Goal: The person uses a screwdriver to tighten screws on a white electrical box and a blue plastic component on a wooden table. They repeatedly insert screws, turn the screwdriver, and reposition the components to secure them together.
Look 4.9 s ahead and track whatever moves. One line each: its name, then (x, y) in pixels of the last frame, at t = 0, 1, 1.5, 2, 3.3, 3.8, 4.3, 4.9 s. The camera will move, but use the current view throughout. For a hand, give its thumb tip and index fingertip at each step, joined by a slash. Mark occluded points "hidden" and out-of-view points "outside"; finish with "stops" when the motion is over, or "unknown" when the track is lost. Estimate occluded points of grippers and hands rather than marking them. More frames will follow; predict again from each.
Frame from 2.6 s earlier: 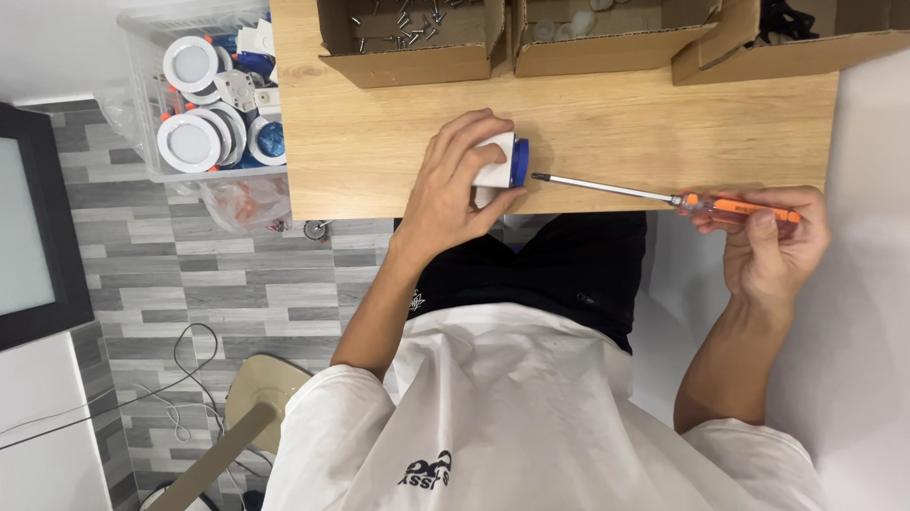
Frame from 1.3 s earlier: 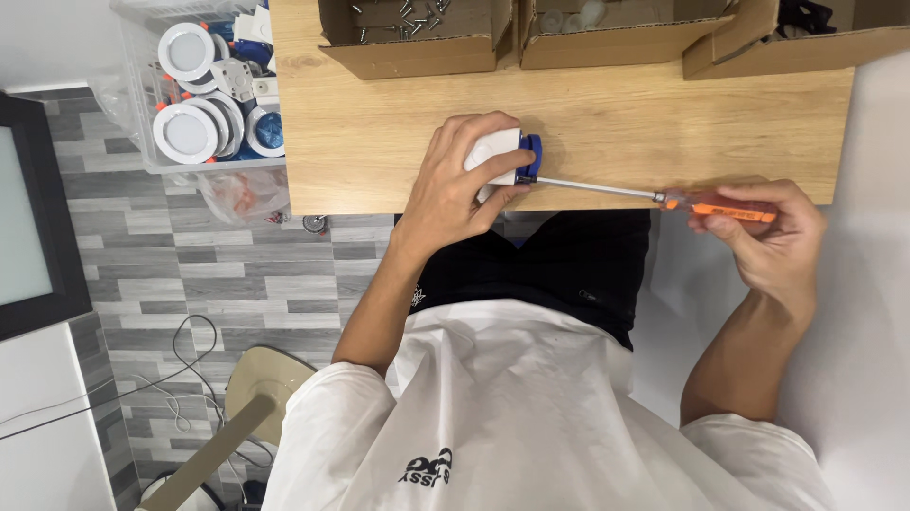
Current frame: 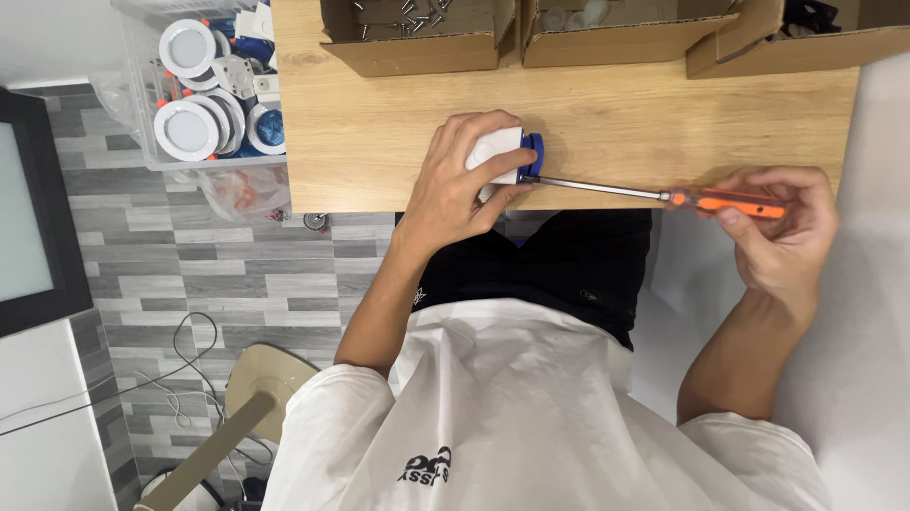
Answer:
orange-handled screwdriver: (663, 196) (660, 200) (661, 196) (662, 196) (664, 199) (664, 198) (677, 202) (699, 192)
small metal screw: (529, 177) (529, 180) (528, 177) (529, 180) (526, 179) (526, 178) (525, 176) (464, 51)
left hand: (530, 180)/(532, 155) (531, 179)/(533, 156) (530, 177)/(533, 155) (531, 177)/(535, 157) (534, 179)/(534, 156) (519, 177)/(532, 155) (531, 173)/(530, 159) (460, 63)/(452, 64)
right hand: (721, 211)/(758, 185) (727, 191)/(713, 194) (731, 188)/(718, 178) (725, 198)/(720, 185) (731, 194)/(730, 185) (727, 192)/(721, 180) (735, 222)/(753, 207) (763, 219)/(782, 210)

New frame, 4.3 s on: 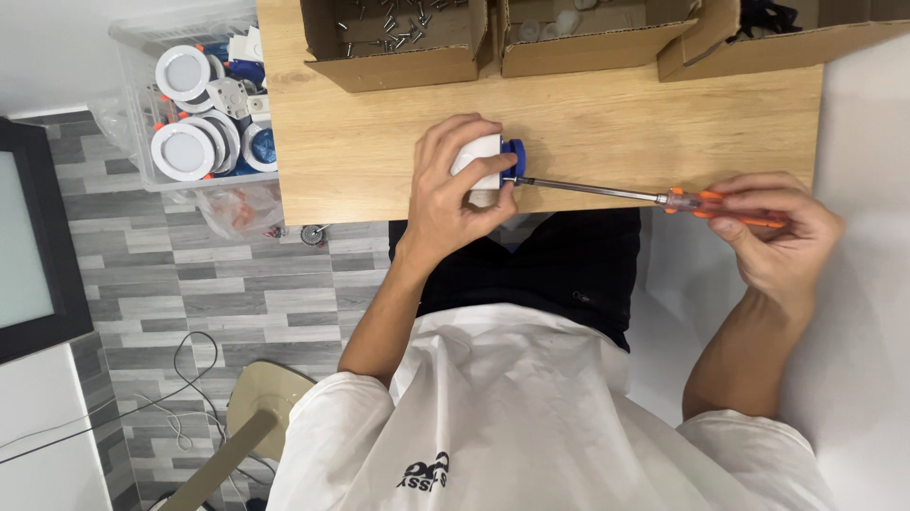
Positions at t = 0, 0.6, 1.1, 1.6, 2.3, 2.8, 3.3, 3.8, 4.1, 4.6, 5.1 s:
orange-handled screwdriver: (658, 199) (679, 189) (676, 178) (667, 182) (670, 194) (652, 190) (650, 192) (646, 188) stops
white electrical box with blue end: (488, 162) (483, 165) (483, 165) (488, 171) (489, 168) (502, 179) (512, 180) (507, 177) (504, 180) (500, 176) (497, 172)
small metal screw: (510, 180) (439, 62) hidden hidden hidden hidden hidden hidden hidden hidden hidden
left hand: (513, 176)/(511, 163) (436, 73)/(428, 74) (479, 130)/(461, 106) (520, 194)/(508, 143) (515, 189)/(513, 154) (529, 200)/(523, 162) (532, 199)/(526, 166) (529, 197)/(527, 167) (526, 197)/(525, 168) stops
right hand: (714, 216)/(731, 201) (741, 212)/(760, 203) (740, 210)/(748, 196) (753, 202)/(749, 191) (760, 207)/(753, 203) (738, 197)/(735, 192) (730, 193)/(723, 187) (728, 188)/(717, 184) (692, 193)/(698, 192) (714, 176)/(695, 171) (697, 190)/(696, 171)

